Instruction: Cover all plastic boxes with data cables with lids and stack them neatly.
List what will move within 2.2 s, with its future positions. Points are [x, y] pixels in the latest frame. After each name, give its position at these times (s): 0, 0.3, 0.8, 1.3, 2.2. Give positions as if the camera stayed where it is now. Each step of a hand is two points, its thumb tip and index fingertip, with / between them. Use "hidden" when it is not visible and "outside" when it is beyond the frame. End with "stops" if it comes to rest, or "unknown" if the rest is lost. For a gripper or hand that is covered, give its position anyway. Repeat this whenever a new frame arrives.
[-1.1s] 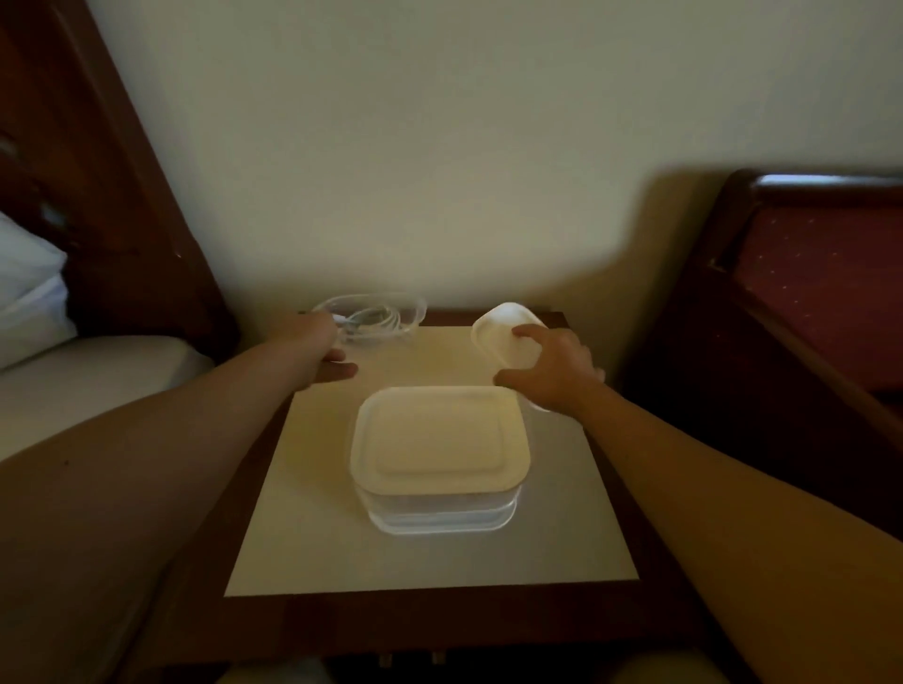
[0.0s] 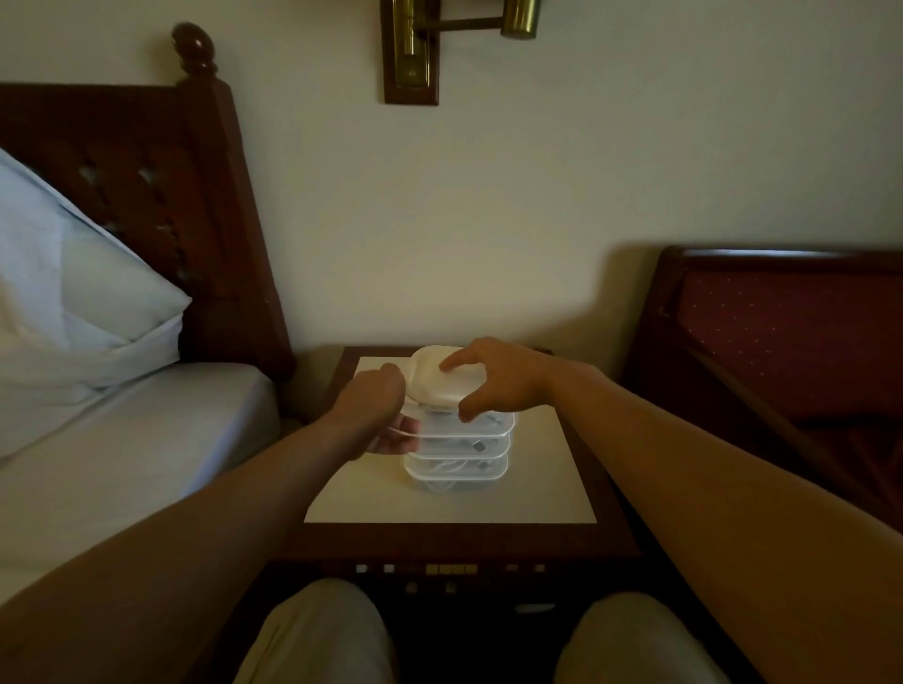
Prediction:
clear plastic box with white cable: [443, 410] [451, 407] [449, 418] [457, 416] [451, 340]
white plastic lid: [451, 375] [449, 379] [446, 389] [457, 386] [452, 317]
stack of lidded plastic boxes: [459, 447] [459, 447] [459, 447] [456, 452] [451, 378]
left hand: [397, 381]/[403, 407] [397, 372]/[394, 381] [406, 373]/[395, 385] [414, 369]/[395, 387] [429, 313]/[447, 336]
right hand: [456, 416]/[437, 365] [447, 415]/[429, 371] [451, 387]/[440, 370] [500, 368]/[517, 392] [476, 316]/[473, 339]

